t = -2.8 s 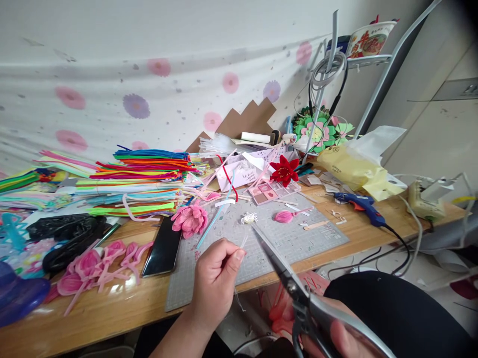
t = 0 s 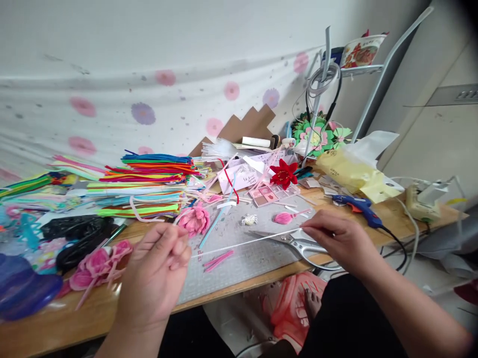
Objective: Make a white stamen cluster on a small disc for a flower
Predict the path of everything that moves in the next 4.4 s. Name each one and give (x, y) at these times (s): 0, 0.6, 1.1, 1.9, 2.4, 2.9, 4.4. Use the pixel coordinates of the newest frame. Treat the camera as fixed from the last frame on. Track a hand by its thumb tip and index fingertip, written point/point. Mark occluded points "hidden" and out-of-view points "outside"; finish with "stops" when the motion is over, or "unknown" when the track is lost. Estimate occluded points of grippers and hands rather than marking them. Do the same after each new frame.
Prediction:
white stamen string bundle: (239, 245) (258, 240) (257, 258) (257, 253) (260, 257) (260, 260) (231, 256)
left hand: (187, 231)/(183, 235) (260, 243)/(261, 249) (259, 255)/(259, 272) (256, 250)/(255, 261) (260, 254)/(259, 273) (266, 257)/(262, 274) (218, 215)/(217, 224)
right hand: (302, 228)/(300, 233) (267, 252)/(261, 255) (264, 251)/(265, 258) (258, 255)/(251, 243) (261, 246)/(253, 254) (260, 248)/(255, 253) (239, 264)/(240, 266)

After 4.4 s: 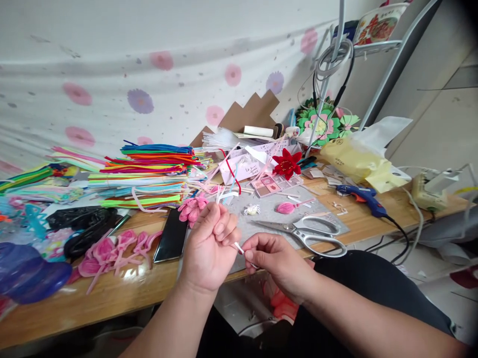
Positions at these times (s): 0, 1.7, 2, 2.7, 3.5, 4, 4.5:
large silver scissors: (297, 231) (281, 263) (291, 271) (308, 234) (296, 232) stops
white stamen string bundle: (236, 244) (237, 208) (216, 192) (223, 226) (238, 217) (262, 211) (273, 213)
left hand: (222, 203)/(221, 212) (199, 169)/(201, 178) (215, 202)/(208, 211) (222, 208)/(217, 217) (238, 212)/(237, 217) (252, 215)/(253, 209) (275, 221)/(279, 226)
right hand: (244, 252)/(244, 253) (314, 281)/(262, 283) (333, 307)/(267, 286) (307, 245)/(299, 229) (242, 232)/(246, 237) (263, 216)/(267, 218) (262, 203)/(269, 209)

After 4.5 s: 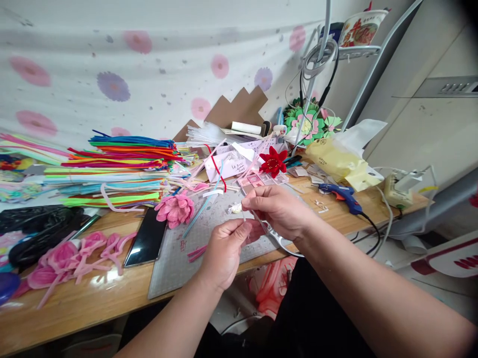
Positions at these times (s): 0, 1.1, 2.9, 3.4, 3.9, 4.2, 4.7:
large silver scissors: (275, 237) (275, 237) (285, 260) (264, 283) (283, 244) (295, 220) (256, 214)
white stamen string bundle: (252, 214) (248, 226) (216, 226) (218, 227) (221, 237) (222, 236) (230, 221)
left hand: (254, 222)/(259, 227) (252, 232)/(247, 253) (215, 228)/(218, 243) (216, 230)/(218, 244) (220, 236)/(222, 249) (223, 225)/(224, 238) (238, 226)/(240, 236)
right hand: (241, 203)/(249, 210) (244, 207)/(253, 210) (283, 286)/(269, 255) (286, 316)/(257, 297) unknown

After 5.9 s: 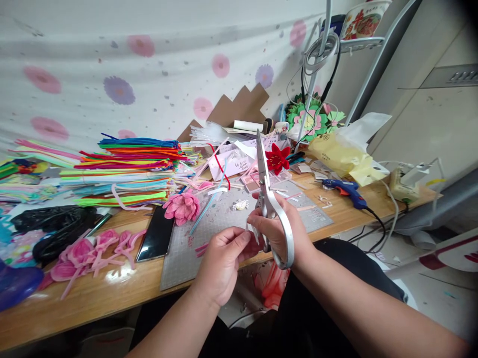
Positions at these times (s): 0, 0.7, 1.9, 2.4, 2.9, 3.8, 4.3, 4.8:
large silver scissors: (267, 201) (262, 204) (268, 203) (259, 259) (259, 260) (260, 262) (261, 263) (293, 227)
white stamen string bundle: (252, 232) (244, 227) (247, 233) (204, 212) (215, 212) (217, 215) (218, 219) (226, 214)
left hand: (253, 232)/(253, 238) (247, 223)/(249, 233) (251, 228)/(251, 232) (207, 215)/(210, 225) (216, 214)/(221, 226) (217, 220)/(223, 230) (221, 229)/(225, 241) (225, 219)/(222, 233)
right hand: (248, 219)/(253, 198) (245, 226)/(247, 203) (244, 220)/(253, 200) (279, 277)/(248, 287) (272, 279)/(253, 294) unknown

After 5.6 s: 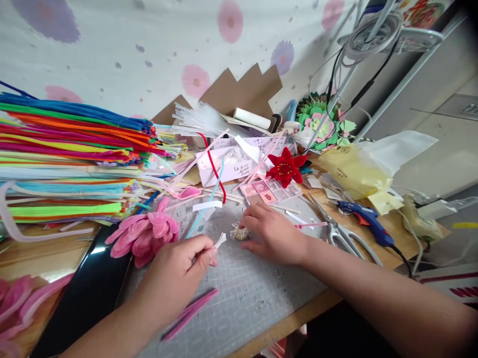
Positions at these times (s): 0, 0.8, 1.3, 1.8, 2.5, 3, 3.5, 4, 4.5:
white stamen string bundle: (220, 242) (213, 234) (217, 237) (213, 233) (92, 245) (94, 235) (106, 225) (104, 226) (108, 225)
small yellow disc with white stamens: (240, 233) (240, 243) (237, 255) (248, 243) (141, 246) (135, 243) (141, 253) (150, 239) (136, 246)
pink pipe-cleaner flower: (144, 234) (144, 234) (144, 234) (144, 234) (144, 234) (145, 244) (155, 255) (156, 250) (146, 254)
left hand: (217, 251)/(214, 268) (216, 240)/(219, 244) (221, 243)/(222, 251) (217, 238)/(216, 245) (101, 252)/(93, 272) (105, 232)/(110, 247) (111, 236)/(122, 245) (108, 239)/(120, 248) (111, 235)/(127, 238)
right hand: (243, 245)/(241, 231) (239, 237)/(247, 240) (228, 251)/(240, 247) (242, 244)/(245, 237) (128, 247)/(130, 240) (132, 245)/(122, 240) (133, 249)/(124, 242) (143, 233)/(138, 228) (131, 243)/(123, 235)

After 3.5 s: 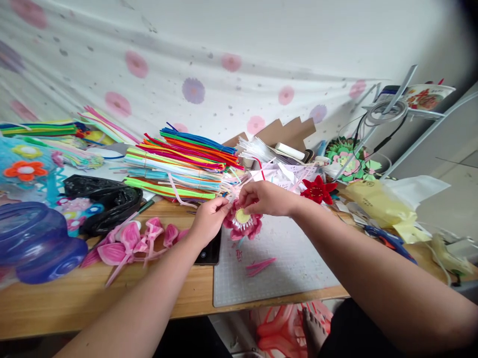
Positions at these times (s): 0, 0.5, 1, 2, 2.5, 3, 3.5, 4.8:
white stamen string bundle: (229, 198) (228, 198) (227, 199) (282, 227) (300, 236) hidden hidden hidden
small yellow disc with white stamens: (243, 217) (244, 212) (242, 212) (328, 225) (337, 222) (312, 219) (313, 229) (307, 236)
left hand: (232, 204)/(232, 211) (231, 205)/(231, 212) (230, 204)/(231, 209) (276, 227)/(275, 232) (289, 222)/(298, 231) (313, 223)/(307, 221) (312, 227)/(310, 232) (301, 229)/(299, 229)
right hand: (245, 211)/(241, 207) (247, 205)/(243, 203) (245, 207)/(244, 203) (334, 225)/(331, 216) (340, 220)/(339, 215) (328, 230)/(326, 224) (317, 226)/(313, 217) (307, 230)/(307, 225)

